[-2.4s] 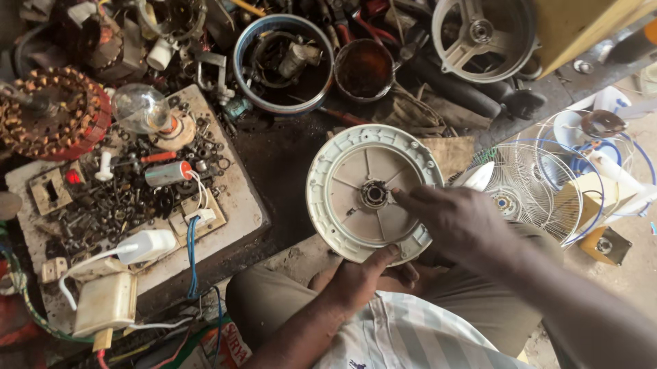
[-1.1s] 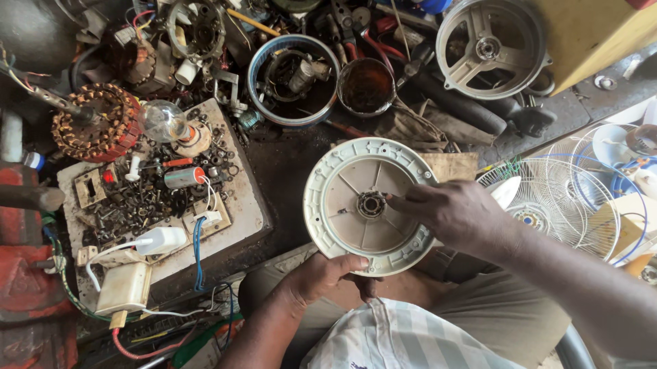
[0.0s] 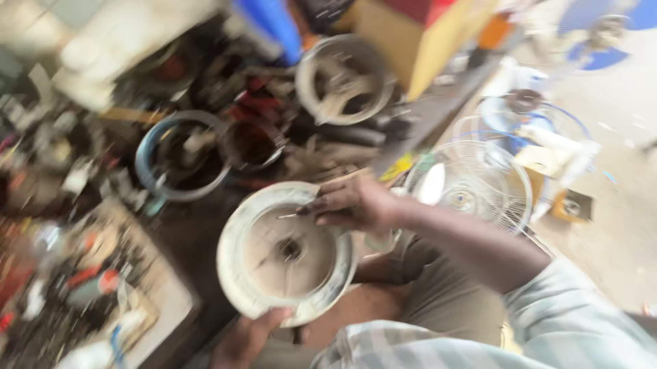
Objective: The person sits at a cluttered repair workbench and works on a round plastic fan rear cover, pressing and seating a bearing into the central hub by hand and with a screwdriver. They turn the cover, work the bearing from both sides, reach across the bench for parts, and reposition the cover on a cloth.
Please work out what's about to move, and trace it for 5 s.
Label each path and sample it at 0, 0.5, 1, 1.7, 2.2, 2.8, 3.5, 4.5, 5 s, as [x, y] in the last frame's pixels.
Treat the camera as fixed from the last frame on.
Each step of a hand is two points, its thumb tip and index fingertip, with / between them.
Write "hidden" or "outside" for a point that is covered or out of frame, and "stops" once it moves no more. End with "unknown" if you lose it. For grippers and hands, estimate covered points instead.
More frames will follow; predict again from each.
round off-white fan cover: [287, 252] [392, 228] [508, 172] [574, 41] [607, 60] [316, 243] [284, 231] [289, 231] [284, 226]
small green-handled screwdriver: [300, 213] [513, 165] hidden hidden hidden [362, 260] hidden [312, 232] [361, 218]
left hand: [284, 307]/[293, 289] [380, 287]/[392, 291] [509, 179]/[518, 214] [384, 257]/[391, 260] [381, 268]/[388, 265] [262, 257]/[265, 243] [231, 241]/[238, 224] [238, 242]/[245, 223] [232, 239]/[238, 222]
right hand: [319, 226]/[303, 215] [514, 194]/[501, 183] [550, 210]/[553, 192] [612, 53]/[596, 56] [605, 94]/[624, 66] [389, 267]/[368, 256] [345, 272]/[335, 241] [334, 256]/[311, 233] [366, 232]/[353, 205]

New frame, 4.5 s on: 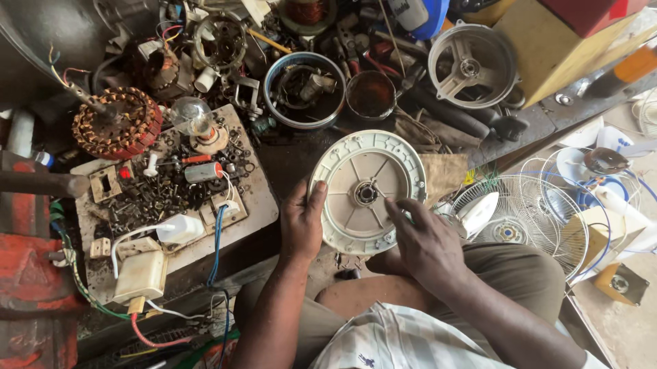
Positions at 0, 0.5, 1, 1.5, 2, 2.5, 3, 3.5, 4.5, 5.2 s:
round off-white fan cover: [368, 193] [364, 187] [363, 189] [364, 189] [366, 188] [367, 184] [366, 188] [368, 189] [369, 184] [356, 177]
small green-handled screwdriver: [388, 202] [439, 205] [401, 225] [402, 231] [393, 230] [419, 246] [403, 217] [390, 215] hidden hidden
left hand: [321, 186]/[328, 173] [315, 181]/[322, 170] [313, 184]/[321, 170] [314, 186]/[322, 172] [319, 185]/[326, 171] [321, 182]/[328, 169] [320, 186]/[325, 171] [324, 186]/[330, 173] [327, 175]/[333, 165] [312, 167]/[320, 159]
right hand: [401, 232]/[389, 202] [440, 219]/[435, 190] [421, 260]/[403, 219] [409, 244]/[407, 231] [424, 254]/[394, 226] [406, 253]/[407, 240] [409, 228]/[402, 216] [401, 232]/[390, 215] [407, 247]/[396, 237] [456, 154]/[443, 149]

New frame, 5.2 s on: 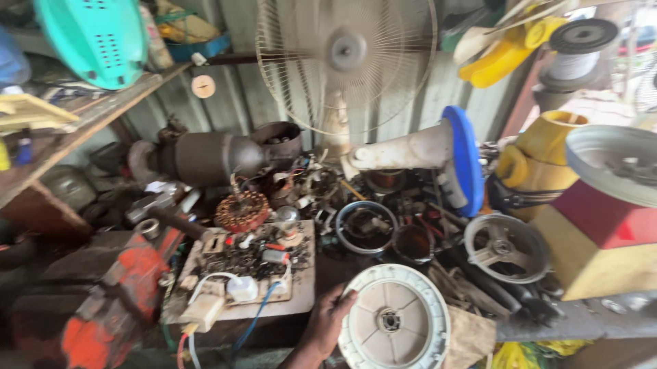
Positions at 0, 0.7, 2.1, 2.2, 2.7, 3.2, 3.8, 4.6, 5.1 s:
small green-handled screwdriver: hidden hidden outside outside [428, 360] [427, 350] [425, 346] [427, 368] outside
right hand: [497, 334]/[485, 325] outside outside/[422, 367] outside/[424, 365] outside/[425, 354] outside/[428, 348] outside/[428, 346] outside/[428, 366] outside

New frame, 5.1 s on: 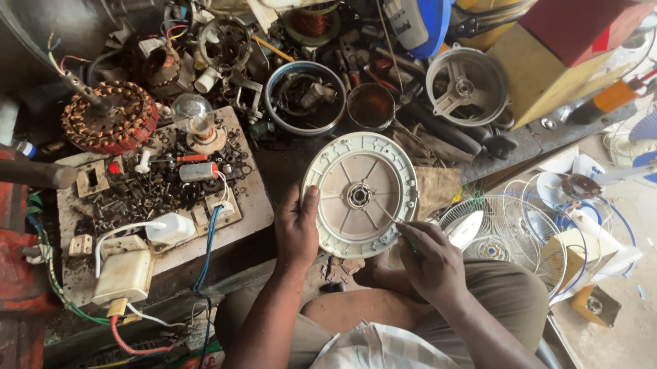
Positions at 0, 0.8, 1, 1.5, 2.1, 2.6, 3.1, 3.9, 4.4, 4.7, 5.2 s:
small green-handled screwdriver: [398, 227] [380, 213] [378, 209] [380, 210] [369, 203] [377, 202] [371, 192] [375, 193] [382, 201] [373, 197] [378, 197]
left hand: [313, 190]/[321, 179] [299, 200]/[305, 187] [300, 200]/[306, 187] [301, 199]/[306, 187] [307, 202]/[285, 170] [319, 207]/[298, 169] [316, 208]/[297, 168] [312, 210]/[295, 170] [320, 213]/[306, 171] stops
right hand: [404, 242]/[401, 225] [384, 237]/[382, 215] [386, 233]/[383, 216] [390, 239]/[386, 216] [382, 238]/[375, 207] [391, 234]/[380, 203] [387, 208]/[376, 199] [409, 218]/[377, 195] [411, 223]/[384, 202] [400, 207]/[389, 203] [408, 211]/[384, 199]

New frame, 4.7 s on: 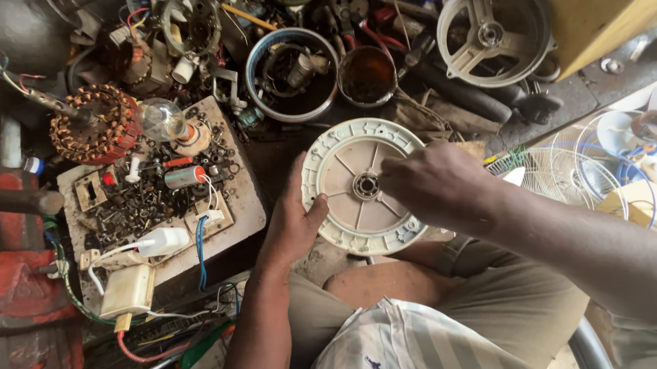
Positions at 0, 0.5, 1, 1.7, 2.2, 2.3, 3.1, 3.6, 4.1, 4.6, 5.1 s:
round off-white fan cover: [366, 187] [368, 186] [365, 196] [371, 192] [374, 194] [374, 195] [392, 193] [388, 193] [389, 188] stops
small green-handled screwdriver: [380, 176] [386, 175] [388, 193] [389, 194] [388, 189] [388, 188] [408, 190] stops
left hand: [325, 198]/[305, 154] [324, 199]/[305, 153] [325, 175]/[324, 151] [346, 138]/[344, 129] [353, 139]/[349, 131] [353, 138]/[349, 129] [402, 131]/[402, 123] [357, 175]/[327, 145] [355, 171]/[338, 142] [355, 169]/[339, 139] [354, 165]/[341, 136]
right hand: [410, 186]/[398, 182] [420, 189]/[393, 178] [423, 221]/[392, 194] [416, 226]/[391, 197] [421, 206]/[393, 189] [429, 209]/[394, 191] [442, 219]/[414, 196] [447, 218]/[413, 193] [440, 198]/[410, 186] [442, 214]/[414, 189] [446, 209]/[412, 188]

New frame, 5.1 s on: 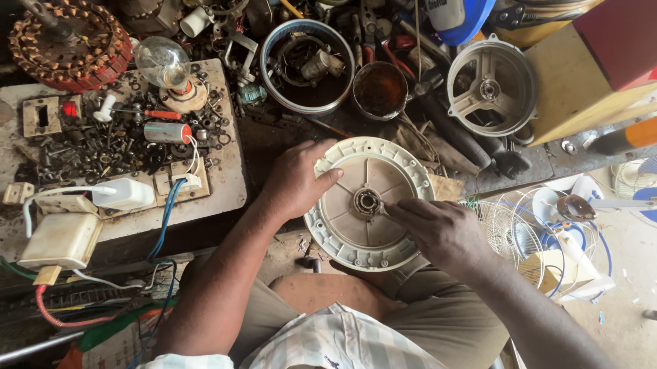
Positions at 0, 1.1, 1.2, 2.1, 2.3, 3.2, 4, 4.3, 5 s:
small green-handled screwdriver: [384, 204] [388, 199] [387, 200] [386, 195] [384, 198] [385, 195] [380, 224] [395, 206] [394, 203]
left hand: [339, 172]/[334, 141] [344, 172]/[336, 141] [344, 171]/[337, 141] [347, 172]/[341, 141] [348, 174]/[343, 142] [345, 176]/[342, 143] [333, 190]/[299, 153] [333, 185]/[318, 156] [341, 178]/[331, 146]
right hand: [413, 234]/[388, 207] [408, 234]/[392, 206] [411, 237]/[392, 208] [411, 214]/[390, 200] [408, 214]/[387, 202] [403, 207]/[388, 199] [395, 246]/[385, 226] [410, 226]/[400, 211] [413, 221]/[402, 208]

